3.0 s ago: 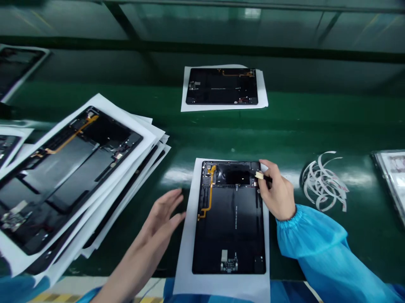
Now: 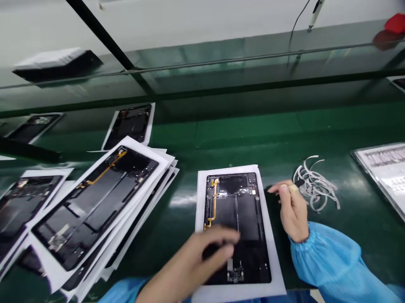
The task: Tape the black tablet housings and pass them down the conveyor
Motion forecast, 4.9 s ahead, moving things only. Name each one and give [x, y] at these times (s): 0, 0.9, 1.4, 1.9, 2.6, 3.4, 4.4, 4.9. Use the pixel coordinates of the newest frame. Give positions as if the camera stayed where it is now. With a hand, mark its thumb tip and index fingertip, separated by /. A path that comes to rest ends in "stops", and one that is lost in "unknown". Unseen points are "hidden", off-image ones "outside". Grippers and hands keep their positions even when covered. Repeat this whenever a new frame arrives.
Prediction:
black tweezers with yellow tape: [292, 189] [282, 197] [282, 197] [276, 197] [282, 195] [238, 194] [260, 281] [302, 200]
white tape backing strip: hidden hidden hidden hidden hidden hidden [245, 245] [275, 197]
left hand: [237, 230]/[243, 221] [246, 194]/[247, 198] [245, 194]/[247, 196] [244, 194]/[247, 196] [244, 196]/[246, 200] [220, 247]/[224, 252] [234, 265]/[248, 263] unknown
right hand: [281, 187]/[269, 193] [262, 195]/[261, 195] [261, 195]/[260, 195] [257, 196]/[256, 195] [263, 195]/[262, 195] [237, 198]/[235, 196] [270, 271]/[248, 254] [292, 193]/[287, 193]

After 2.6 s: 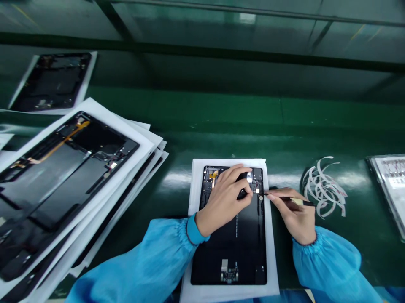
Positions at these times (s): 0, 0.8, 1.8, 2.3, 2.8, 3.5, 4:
black tweezers with yellow tape: [294, 200] [241, 191] [262, 294] [320, 212] [376, 225] [257, 217] [250, 204]
white tape backing strip: hidden hidden [247, 252] [287, 202] hidden hidden hidden
left hand: [247, 193]/[250, 198] [218, 253]/[222, 256] [238, 282]/[251, 277] unknown
right hand: [270, 196]/[269, 196] [239, 195]/[237, 194] [273, 283]/[251, 263] [310, 203]/[301, 200] [353, 216]/[348, 205] [241, 216]/[244, 221] [244, 203]/[240, 205]

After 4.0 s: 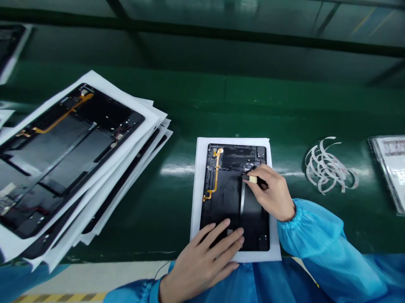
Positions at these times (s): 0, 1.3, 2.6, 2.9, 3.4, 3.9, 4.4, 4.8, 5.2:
black tablet housing on white sheet: [235, 197] [235, 197] [235, 197] [235, 197] [235, 197] [235, 197] [235, 197] [236, 203] [218, 139]
black tweezers with yellow tape: [254, 179] [250, 180] [248, 180] [247, 180] [260, 177] [259, 176] [275, 173] [260, 168] [287, 171]
left hand: [240, 264]/[244, 240] [237, 257]/[246, 239] [239, 279]/[244, 238] [239, 269]/[246, 227] [240, 205]/[245, 177] [237, 196]/[238, 169] [202, 200]/[190, 170] [199, 202]/[207, 190] [205, 108]/[205, 103]
right hand: [248, 178]/[245, 181] [249, 177]/[243, 178] [248, 177]/[242, 178] [249, 178]/[243, 177] [255, 173]/[259, 160] [255, 172]/[254, 166] [270, 167]/[266, 167] [262, 167]/[257, 160] [282, 168]/[279, 164]

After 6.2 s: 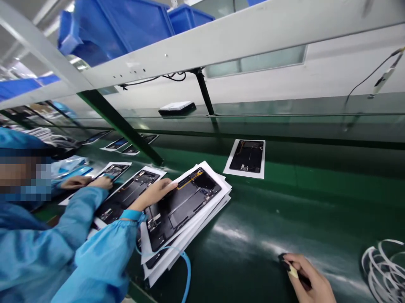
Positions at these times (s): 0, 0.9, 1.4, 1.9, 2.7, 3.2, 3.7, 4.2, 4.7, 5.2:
black tablet housing on white sheet: [182, 205] [183, 203] [182, 205] [180, 214] [276, 291] [277, 285] stops
black tablet housing on white sheet: hidden hidden [157, 260] [164, 280] outside outside stops
black tweezers with yellow tape: [293, 271] [283, 268] [206, 229] [202, 234] [383, 296] [351, 273] [351, 271] [350, 271] [357, 283] [348, 276]
left hand: [180, 182]/[176, 187] [175, 180]/[172, 183] [177, 179]/[173, 183] [171, 189]/[177, 187] [258, 267]/[248, 228] [298, 245]/[305, 244] [300, 254]/[301, 247] [301, 258]/[305, 254] [294, 246]/[296, 253] [293, 248]/[296, 252]
right hand: [287, 269]/[284, 261] [278, 265]/[274, 260] [198, 229]/[196, 242] [195, 230]/[194, 229] [358, 275]/[340, 280] [319, 256]/[319, 256] [318, 257]/[318, 258] [317, 259]/[318, 258] [323, 266]/[320, 263] [316, 261]/[315, 260]

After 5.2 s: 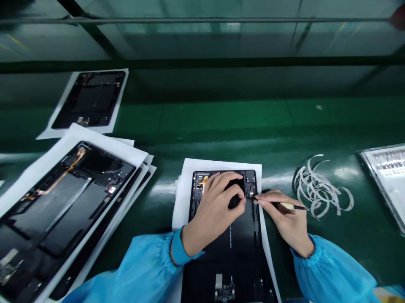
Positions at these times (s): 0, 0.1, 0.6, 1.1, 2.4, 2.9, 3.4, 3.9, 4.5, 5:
black tweezers with yellow tape: [286, 205] [284, 205] [290, 208] [310, 206] outside [250, 249] [358, 218] [248, 226] [238, 212] [237, 211]
white tape backing strip: hidden hidden hidden hidden [231, 279] [235, 257] [334, 196] hidden hidden hidden
left hand: [240, 197]/[242, 201] [240, 197]/[242, 201] [240, 196]/[243, 201] [241, 199]/[244, 194] [231, 287]/[246, 287] unknown
right hand: [260, 202]/[259, 202] [259, 202]/[258, 203] [263, 202]/[260, 202] [291, 196]/[271, 195] outside/[235, 284] [262, 240]/[242, 234] [350, 215]/[345, 196] [230, 227]/[229, 229] [235, 210]/[228, 213] [235, 208]/[228, 211]

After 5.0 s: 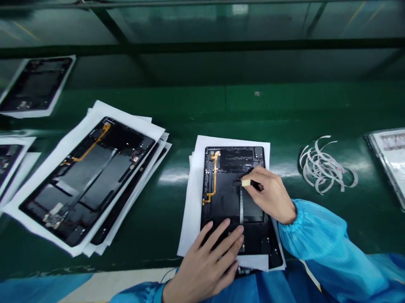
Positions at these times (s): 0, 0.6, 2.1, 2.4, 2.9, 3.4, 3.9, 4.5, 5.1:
black tablet housing on white sheet: [235, 200] [235, 200] [235, 200] [235, 200] [235, 200] [235, 200] [233, 201] [218, 119] [197, 69]
black tweezers with yellow tape: [247, 183] [248, 182] [246, 183] [246, 185] [250, 182] [264, 174] [270, 176] [289, 171] [307, 179]
left hand: [240, 261]/[243, 240] [240, 262]/[245, 242] [241, 260]/[245, 242] [241, 260]/[244, 243] [246, 262]/[245, 209] [243, 198]/[244, 174] [191, 191]/[189, 194] [190, 119]/[170, 102] [234, 152]/[237, 137]
right hand: [245, 180]/[238, 183] [245, 180]/[239, 184] [250, 181]/[240, 182] [249, 181]/[239, 183] [251, 178]/[251, 152] [260, 168]/[261, 157] [266, 174]/[265, 165] [280, 166]/[286, 150] [290, 177]/[275, 178]

